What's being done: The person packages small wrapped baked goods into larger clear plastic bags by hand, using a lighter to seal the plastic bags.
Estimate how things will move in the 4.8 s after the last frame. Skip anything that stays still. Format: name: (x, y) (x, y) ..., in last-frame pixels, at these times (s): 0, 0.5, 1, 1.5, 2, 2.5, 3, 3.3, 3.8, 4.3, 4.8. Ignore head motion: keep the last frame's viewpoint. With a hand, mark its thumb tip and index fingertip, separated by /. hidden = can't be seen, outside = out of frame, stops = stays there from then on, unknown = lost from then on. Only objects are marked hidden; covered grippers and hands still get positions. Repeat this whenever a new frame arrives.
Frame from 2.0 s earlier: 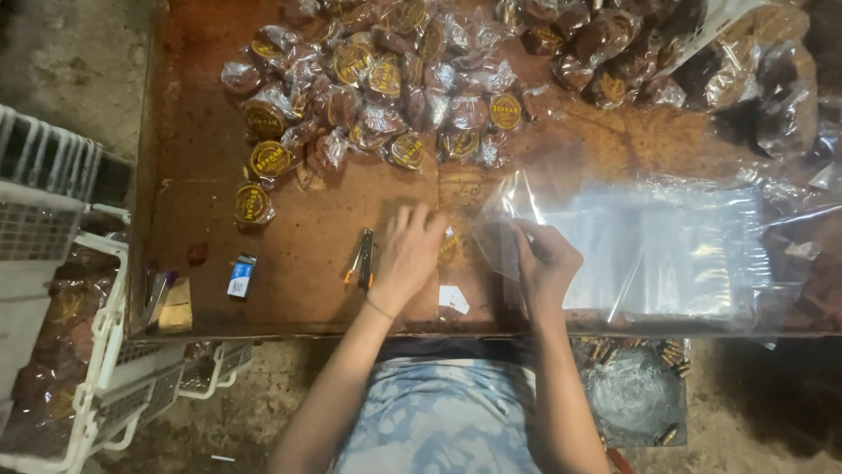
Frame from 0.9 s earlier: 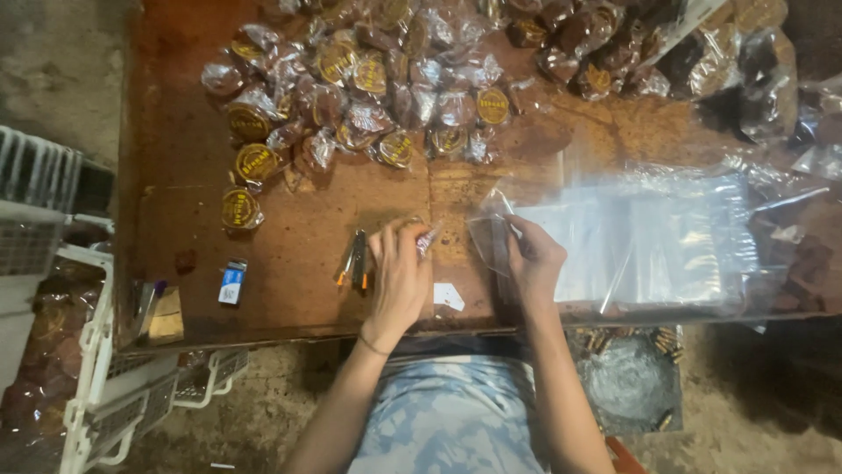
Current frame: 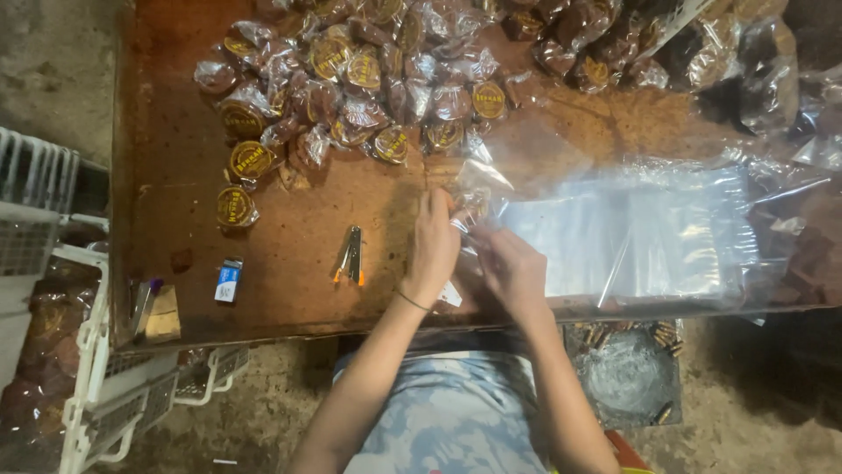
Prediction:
clear plastic bag: (510, 184) (508, 194) (509, 189) (508, 190) (507, 193) (507, 193) (510, 193) (504, 185) (483, 187) (479, 199) (491, 196)
wrapped round brown cake: (468, 205) (477, 193) (483, 193) (483, 193) (483, 193) (483, 193) (483, 193) (484, 198) (485, 206) (485, 213) (517, 165)
wrapped round brown cake: (389, 144) (389, 144) (391, 141) (383, 161) (375, 183) (449, 246) (468, 221) (470, 205) (458, 197) (451, 207) (480, 157)
wrapped round brown cake: (445, 134) (445, 134) (445, 134) (450, 132) (452, 186) (455, 254) hidden hidden hidden hidden hidden
left hand: (471, 217)/(452, 209) (478, 214)/(486, 194) (412, 169)/(408, 149) (463, 146)/(430, 135) (393, 195)/(397, 170) (461, 266)/(450, 220) (489, 235)/(456, 186) (494, 222)/(468, 181) (479, 212)/(445, 186) (462, 282)/(464, 281) (509, 213)/(509, 206)
right hand: (477, 251)/(475, 235) (489, 268)/(496, 269) (493, 264)/(495, 263) (488, 263)/(493, 262) (487, 251)/(488, 230) (464, 233)/(468, 232) (535, 196)/(513, 171) (489, 231)/(492, 180) (474, 270)/(479, 276) (463, 270)/(475, 277) (477, 277)/(481, 285)

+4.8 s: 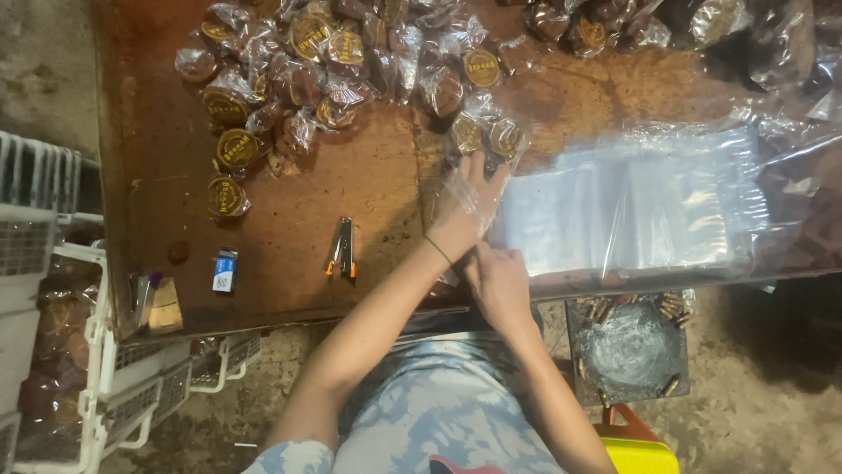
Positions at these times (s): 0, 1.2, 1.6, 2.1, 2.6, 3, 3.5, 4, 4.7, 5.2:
clear plastic bag: (479, 171) (486, 193) (480, 194) (481, 197) (483, 193) (482, 190) (485, 190) (486, 197) stops
wrapped round brown cake: (505, 137) (525, 153) stops
wrapped round brown cake: (467, 132) (492, 140) stops
wrapped round brown cake: (226, 196) (226, 196) (226, 196) (226, 185) (300, 96) (332, 74) (449, 283) (479, 200) hidden hidden
left hand: (498, 187)/(498, 181) (492, 227)/(498, 203) (318, 224)/(331, 221) (240, 190)/(217, 174) (321, 109)/(329, 90) (364, 98)/(363, 88) (456, 296)/(461, 264) (492, 208)/(476, 180) (487, 200)/(485, 198) (333, 147)/(324, 129)
right hand: (468, 256)/(473, 263) (475, 268)/(479, 273) (481, 255)/(485, 265) (482, 254)/(483, 266) (481, 250)/(490, 270) (483, 250)/(491, 264) (477, 250)/(474, 247) (465, 276)/(465, 281) (469, 164)/(479, 128) (465, 165)/(480, 124)

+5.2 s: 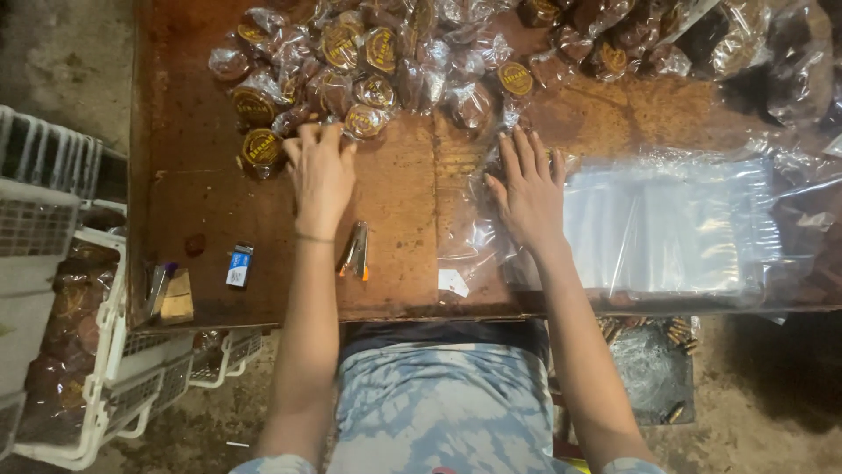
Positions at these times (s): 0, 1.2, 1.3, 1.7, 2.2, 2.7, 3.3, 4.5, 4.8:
clear plastic bag: (497, 211) (508, 213) (508, 213) (508, 213) (513, 207) (514, 201) (526, 206) (507, 210) (511, 208)
wrapped round brown cake: (313, 137) (285, 155) (289, 157) (403, 160) (378, 188) (495, 235) (514, 248) (500, 244) (500, 232)
wrapped round brown cake: (364, 121) (364, 121) (364, 121) (384, 129) (386, 180) (501, 232) (523, 246) (510, 240) hidden
left hand: (357, 150)/(350, 132) (296, 168)/(268, 151) (311, 169)/(285, 152) (413, 169)/(399, 154) (404, 204)/(385, 168) (493, 275)/(504, 250) (502, 267)/(521, 243) (508, 238)/(482, 243) (510, 225)/(492, 234)
right hand: (485, 177)/(502, 138) (597, 221)/(571, 203) (594, 238)/(568, 223) (543, 243)/(527, 235) (469, 278)/(512, 237) (506, 265)/(502, 260) (511, 276)/(508, 276) (491, 285)/(517, 270) (484, 293)/(486, 301)

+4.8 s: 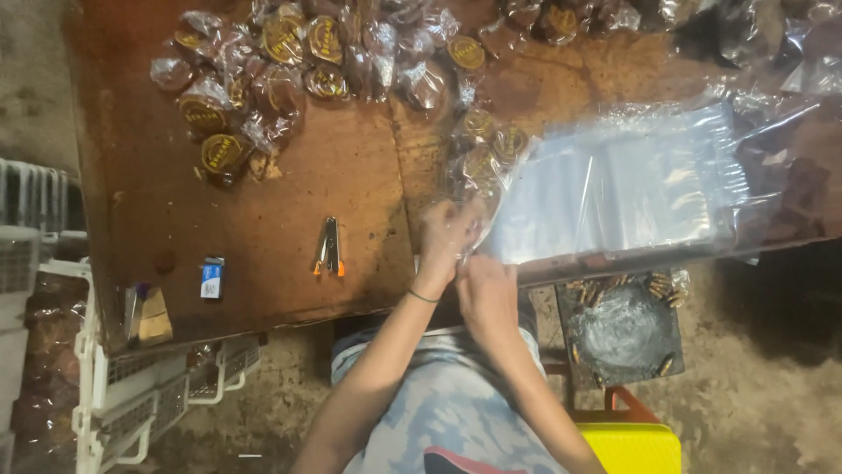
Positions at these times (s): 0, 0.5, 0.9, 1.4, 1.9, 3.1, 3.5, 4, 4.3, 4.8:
clear plastic bag: (482, 188) (485, 196) (486, 189) (482, 186) (487, 190) (488, 195) (486, 184) (486, 177) (484, 176) (476, 171)
wrapped round brown cake: (424, 86) (424, 86) (424, 86) (424, 86) (422, 80) (411, 127) (393, 224) (454, 211) hidden hidden
wrapped round brown cake: (466, 53) (466, 53) (466, 53) (466, 53) (466, 53) (414, 120) (396, 217) (458, 206) hidden hidden
left hand: (482, 205)/(466, 216) (488, 202)/(468, 222) (485, 200)/(461, 185) (495, 219)/(484, 188) (429, 115)/(435, 90) (433, 166)/(434, 135) (412, 235)/(384, 195) (450, 245)/(468, 210) (425, 206)/(421, 203) (433, 221)/(423, 238)
right hand: (465, 277)/(469, 284) (498, 252)/(487, 253) (479, 161)/(480, 120) (474, 162)/(472, 120) (474, 162)/(474, 119) (486, 157)/(483, 121) (458, 253)/(466, 221) (457, 238)/(462, 248) (438, 233)/(429, 195) (454, 204)/(424, 180)

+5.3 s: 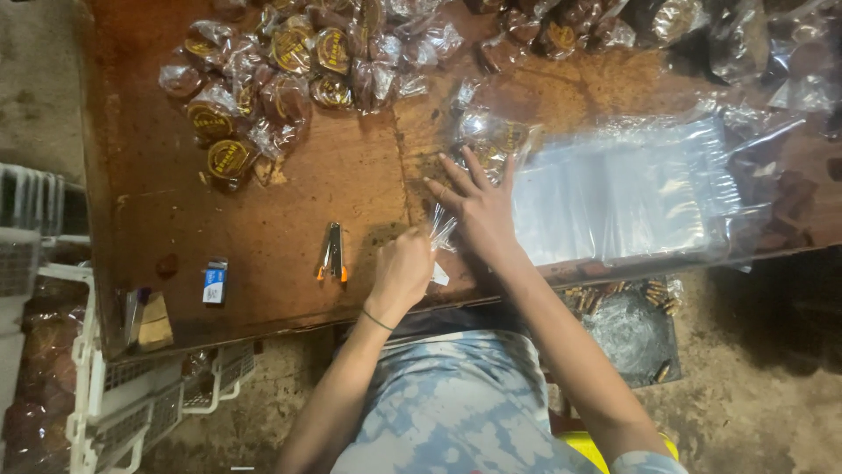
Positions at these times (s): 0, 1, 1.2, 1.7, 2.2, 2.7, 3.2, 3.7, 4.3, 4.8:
clear plastic bag: (482, 174) (449, 212) (453, 218) (454, 219) (449, 224) (459, 229) (455, 230) (467, 231) (464, 235) (466, 211)
left hand: (432, 247)/(426, 246) (430, 253)/(386, 182) (451, 217)/(438, 206) (447, 214)/(442, 209) (437, 212)/(437, 208) (437, 207)/(440, 206) (440, 207)/(441, 207) (458, 214)/(454, 221) (460, 247)/(474, 243) (469, 200)/(452, 199)
right hand: (453, 208)/(430, 187) (488, 197)/(467, 186) (482, 205)/(470, 194) (472, 200)/(484, 197) (509, 193)/(513, 194) (477, 235)/(482, 183) (472, 232)/(471, 238) (543, 203)/(561, 167) (457, 214)/(466, 213) (462, 208)/(468, 212)

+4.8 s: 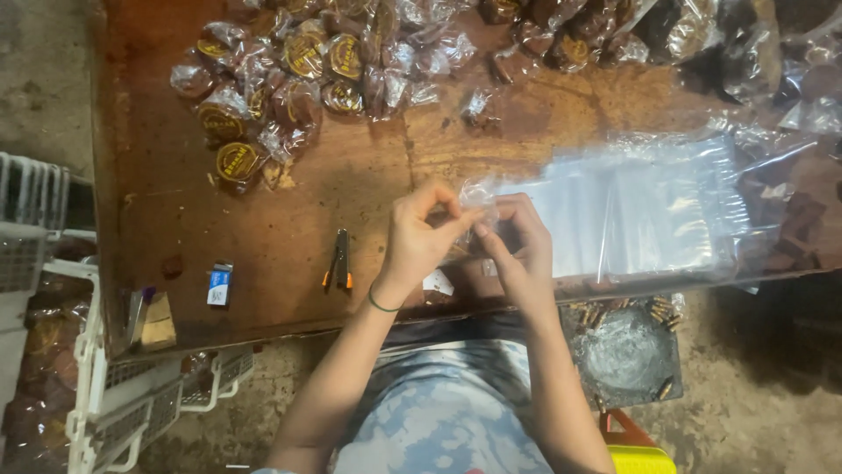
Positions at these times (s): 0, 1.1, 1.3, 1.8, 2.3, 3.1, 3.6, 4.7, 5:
clear plastic bag: (479, 224) (482, 242) (476, 244) (465, 227) (464, 220) (420, 247) (408, 252) (471, 269) hidden
metal stapler with orange tips: (338, 259) (338, 259) (338, 259) (346, 260) (352, 260) (383, 231) (368, 237) (350, 240) (347, 238)
left hand: (482, 212)/(465, 210) (476, 244)/(482, 231) (466, 232)/(471, 231) (405, 184)/(387, 198) (379, 265)/(347, 253) (375, 203)/(391, 224) (348, 199)/(376, 231) (366, 231)/(351, 244) (364, 226)/(347, 245)
right hand: (475, 221)/(481, 224) (500, 218)/(497, 250) (482, 228)/(491, 246) (480, 226)/(484, 227) (480, 211)/(481, 216) (414, 250)/(419, 247) (404, 262)/(412, 259) (477, 233)/(478, 218) outside

